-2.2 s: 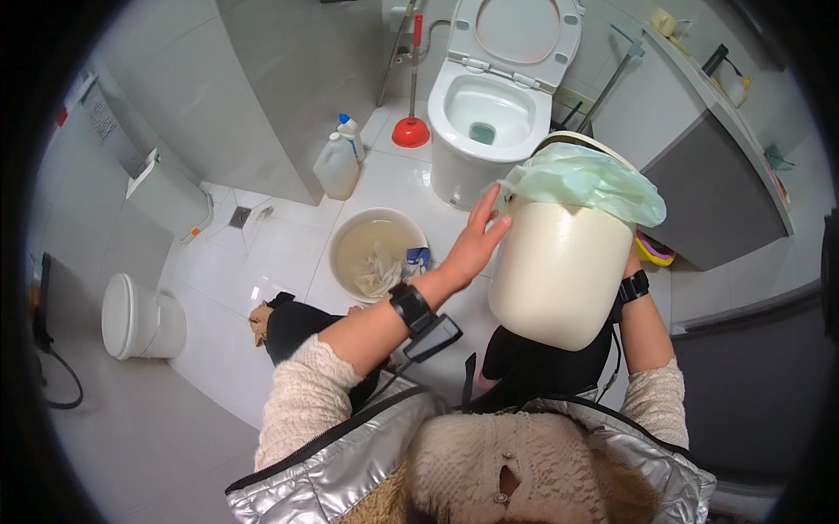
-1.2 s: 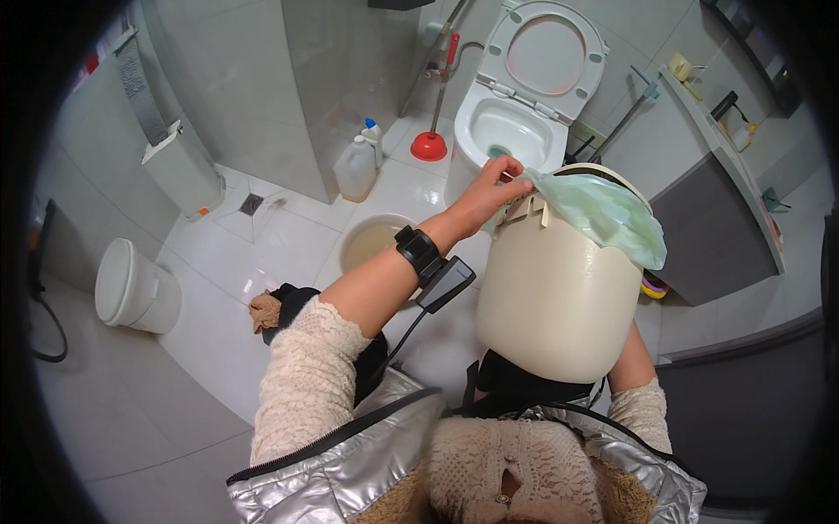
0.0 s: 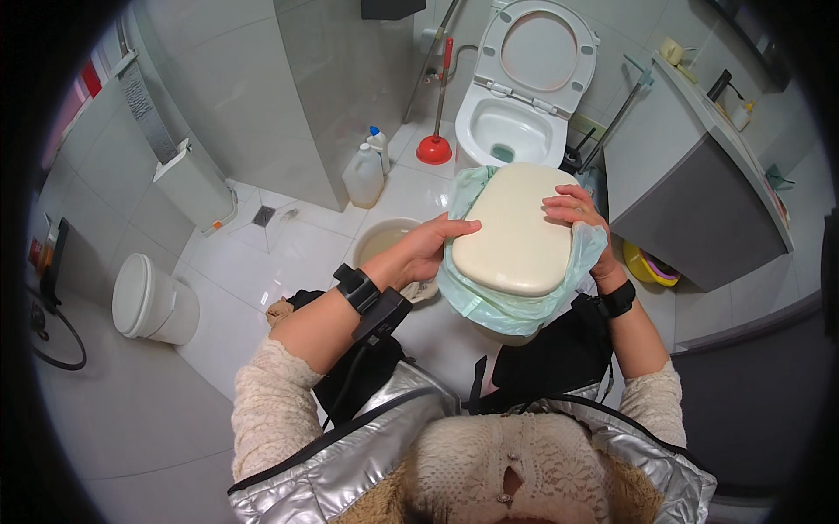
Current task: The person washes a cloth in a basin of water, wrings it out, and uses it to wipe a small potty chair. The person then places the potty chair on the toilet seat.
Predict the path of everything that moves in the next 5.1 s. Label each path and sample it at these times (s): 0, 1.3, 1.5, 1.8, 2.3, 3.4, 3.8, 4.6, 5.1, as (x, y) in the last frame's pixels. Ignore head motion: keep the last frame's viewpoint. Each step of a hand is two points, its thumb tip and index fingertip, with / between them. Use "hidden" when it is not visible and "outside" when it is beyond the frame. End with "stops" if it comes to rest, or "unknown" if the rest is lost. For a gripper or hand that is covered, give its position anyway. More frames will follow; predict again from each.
cream lidded trash bin with green liner: (519, 242) (448, 208) (443, 205) (444, 215) (449, 211) (429, 208) (426, 211) (430, 208) (430, 224)
left hand: (477, 224)/(484, 221) (421, 226)/(402, 182) (415, 217)/(402, 184) (418, 218)/(410, 196) (418, 213)/(415, 190) (387, 209)/(390, 186) (386, 211)/(390, 187) (391, 211)/(394, 188) (392, 219)/(397, 202)
right hand: (563, 228)/(549, 215) (489, 202)/(479, 206) (475, 202)/(468, 201) (470, 209)/(476, 208) (486, 215)/(476, 212) (474, 198)/(498, 174) (471, 201)/(473, 189) (474, 189)/(477, 184) (475, 216)/(470, 208)

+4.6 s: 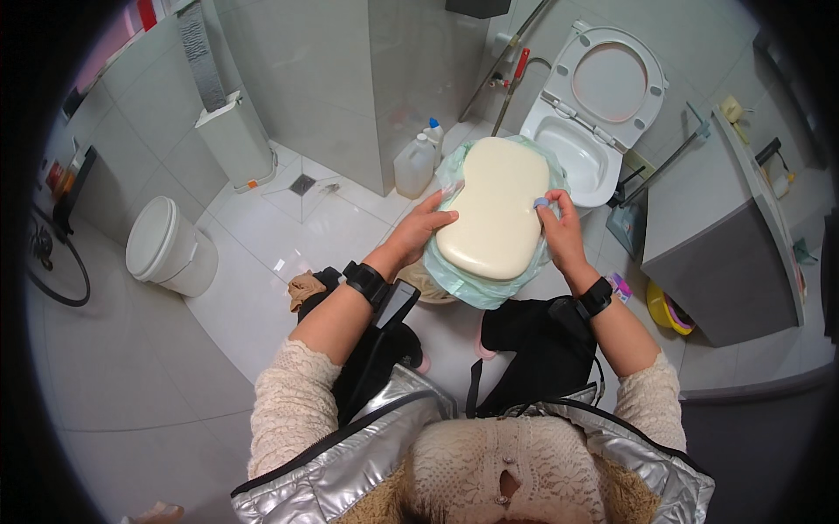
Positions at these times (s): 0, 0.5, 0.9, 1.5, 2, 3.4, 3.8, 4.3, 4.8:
cream lidded trash bin with green liner: (494, 217) (489, 232) (484, 232) (488, 228) (494, 215) (481, 188) (478, 177) (481, 157) (469, 163)
left hand: (459, 213)/(462, 189) (455, 221)/(460, 203) (457, 218)/(464, 198) (461, 212)/(458, 188) (455, 225)/(475, 208) (448, 189)/(464, 176) (449, 177)/(460, 165) (459, 169)/(463, 151) (448, 173)/(453, 158)
right hand: (539, 208)/(542, 204) (534, 234)/(530, 226) (522, 232)/(525, 235) (522, 233)/(530, 236) (519, 224)/(529, 222) (504, 196)/(507, 192) (500, 180)/(503, 178) (501, 161)/(507, 161) (484, 169)/(489, 169)

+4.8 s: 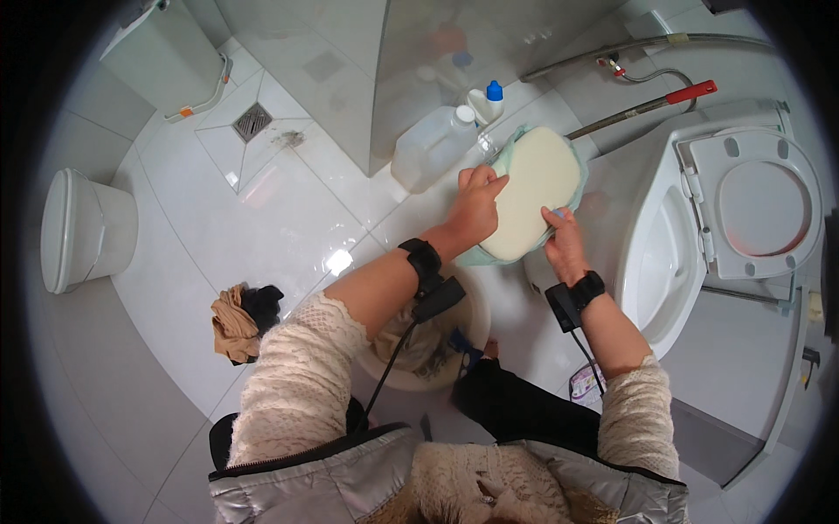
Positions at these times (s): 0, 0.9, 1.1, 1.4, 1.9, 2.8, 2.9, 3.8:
cream lidded trash bin with green liner: (530, 194) (514, 200) (516, 198) (536, 177) (582, 99) (559, 67) (557, 67) (552, 81)
left hand: (489, 204)/(509, 180) (483, 225)/(463, 190) (483, 224)/(467, 197) (503, 199)/(492, 172) (550, 96)/(536, 71) (525, 62)/(511, 36) (524, 73)/(514, 47) (381, 205)/(379, 195)
right hand: (544, 207)/(553, 212) (536, 211)/(537, 209) (536, 207)/(529, 205) (565, 182)/(557, 179) (610, 108)/(599, 104) (574, 72)/(567, 73) (569, 75)/(564, 78) (572, 97)/(575, 81)

